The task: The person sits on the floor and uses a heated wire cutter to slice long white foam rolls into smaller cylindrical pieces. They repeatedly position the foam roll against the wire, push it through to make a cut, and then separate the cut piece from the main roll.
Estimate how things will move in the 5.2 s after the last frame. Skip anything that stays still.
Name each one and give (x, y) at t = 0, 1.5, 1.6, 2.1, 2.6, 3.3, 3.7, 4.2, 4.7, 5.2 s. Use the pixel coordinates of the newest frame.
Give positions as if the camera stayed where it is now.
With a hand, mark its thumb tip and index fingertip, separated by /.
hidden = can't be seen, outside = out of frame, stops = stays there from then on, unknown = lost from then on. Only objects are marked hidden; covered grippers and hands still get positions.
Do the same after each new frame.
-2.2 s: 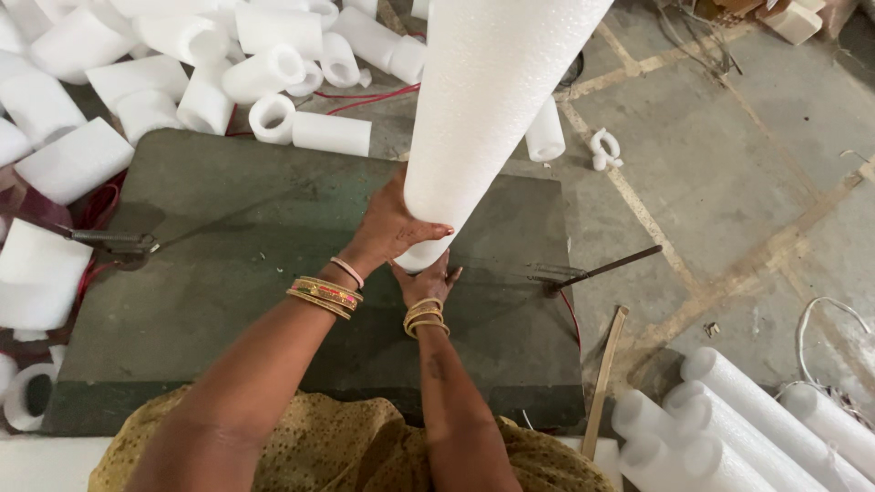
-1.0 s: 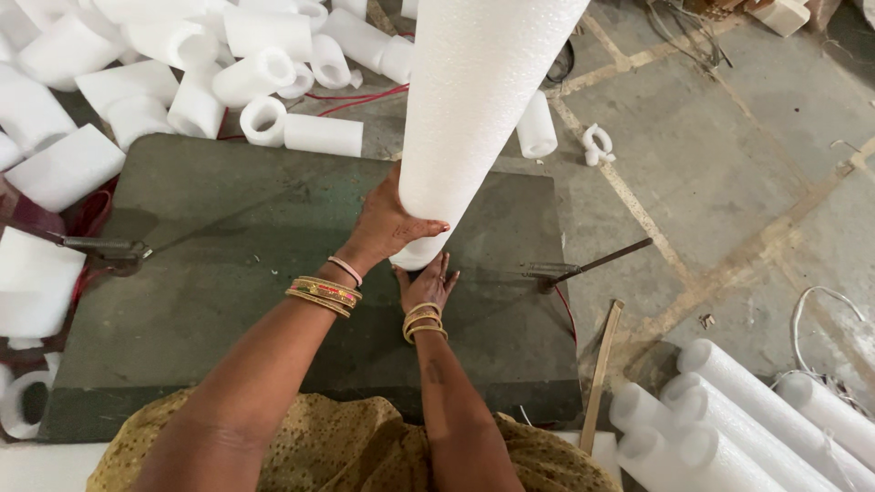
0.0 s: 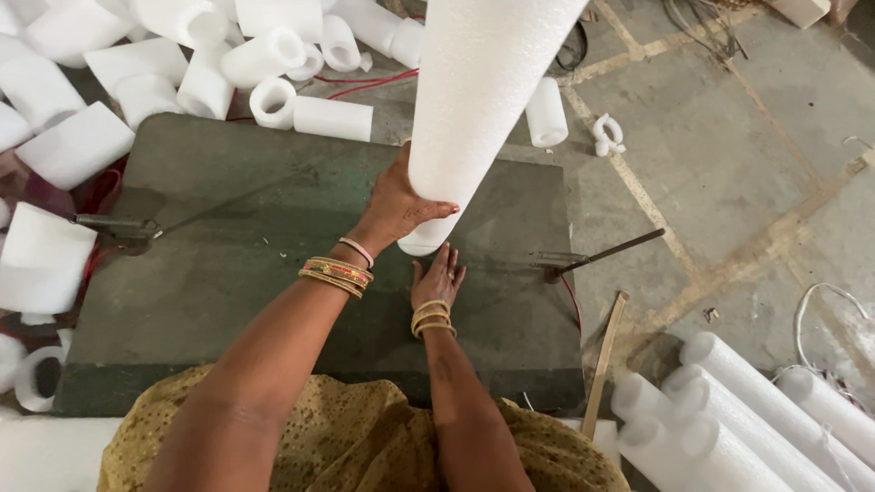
long white foam roll: (481, 90) (60, 355) (54, 369) outside outside outside outside outside outside (315, 168)
short white foam cylinder: hidden hidden hidden hidden (427, 319) (437, 309) (437, 407) hidden hidden hidden
left hand: (456, 209)/(429, 142) (99, 363)/(134, 323) (103, 373)/(137, 331) (131, 368)/(159, 357) (103, 376)/(141, 347) (118, 381)/(151, 347) (127, 372)/(161, 355) (133, 385)/(157, 359) (264, 444)/(248, 362) (367, 401)/(255, 293)
right hand: (415, 256)/(450, 236) (503, 347)/(520, 289) (441, 375)/(491, 296) (338, 393)/(331, 306) (453, 319)/(479, 249) (463, 335)/(508, 283) (449, 423)/(450, 365) (251, 343)/(250, 216) (329, 407)/(321, 320) (345, 375)/(403, 323)

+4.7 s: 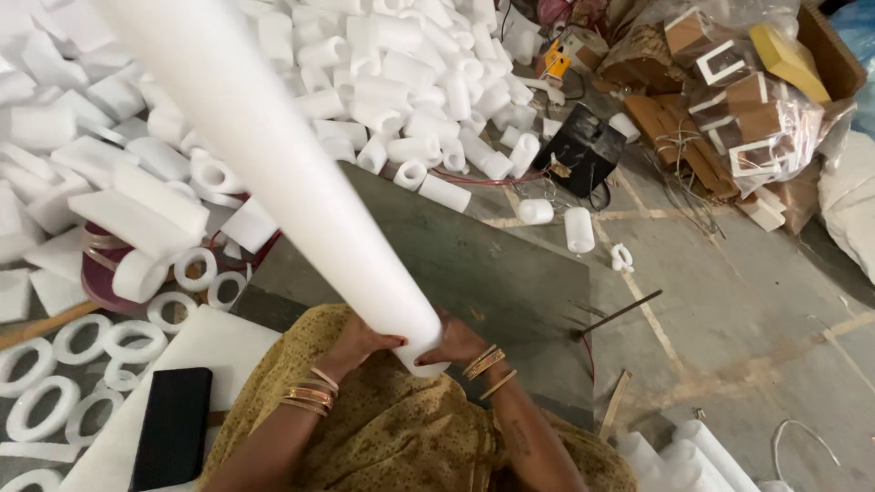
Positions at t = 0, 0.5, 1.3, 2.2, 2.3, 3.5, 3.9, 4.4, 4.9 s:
long white foam roll: (280, 164) (484, 194) (560, 212) (543, 200) (542, 200) (516, 200) (515, 201) stops
left hand: (409, 340)/(404, 294) (500, 304)/(455, 235) (506, 330)/(495, 262) (512, 278)/(505, 218) (511, 276)/(504, 218) (510, 260)/(499, 202) (509, 258)/(499, 200) stops
right hand: (417, 364)/(420, 308) (430, 348)/(478, 323) (440, 339)/(476, 331) (440, 306)/(475, 308) (440, 304)/(475, 307) (435, 293)/(471, 294) (435, 291)/(473, 293) (435, 289)/(473, 290) (435, 286)/(473, 285)

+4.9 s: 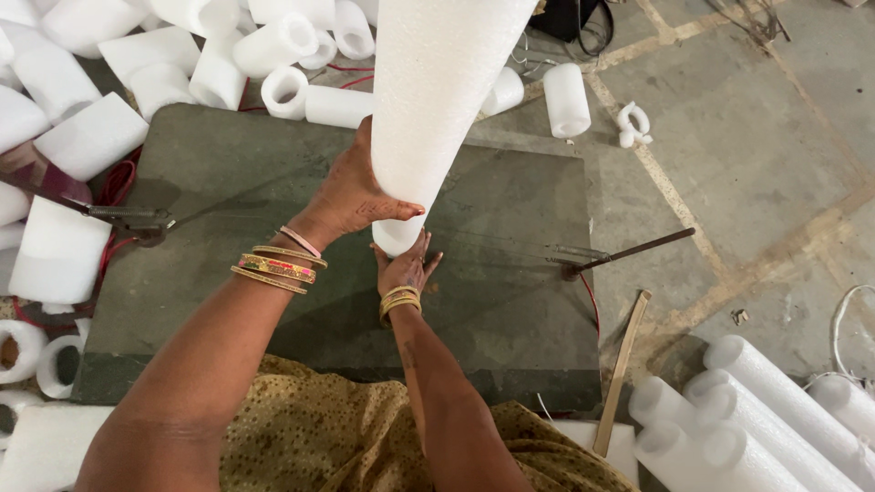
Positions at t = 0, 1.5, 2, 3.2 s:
left hand: (427, 217)/(391, 112) (429, 205)/(385, 104) (429, 199)/(383, 101) (439, 206)/(393, 103)
right hand: (372, 246)/(425, 227) (379, 242)/(422, 226) (385, 241)/(420, 223) (374, 297)/(391, 266)

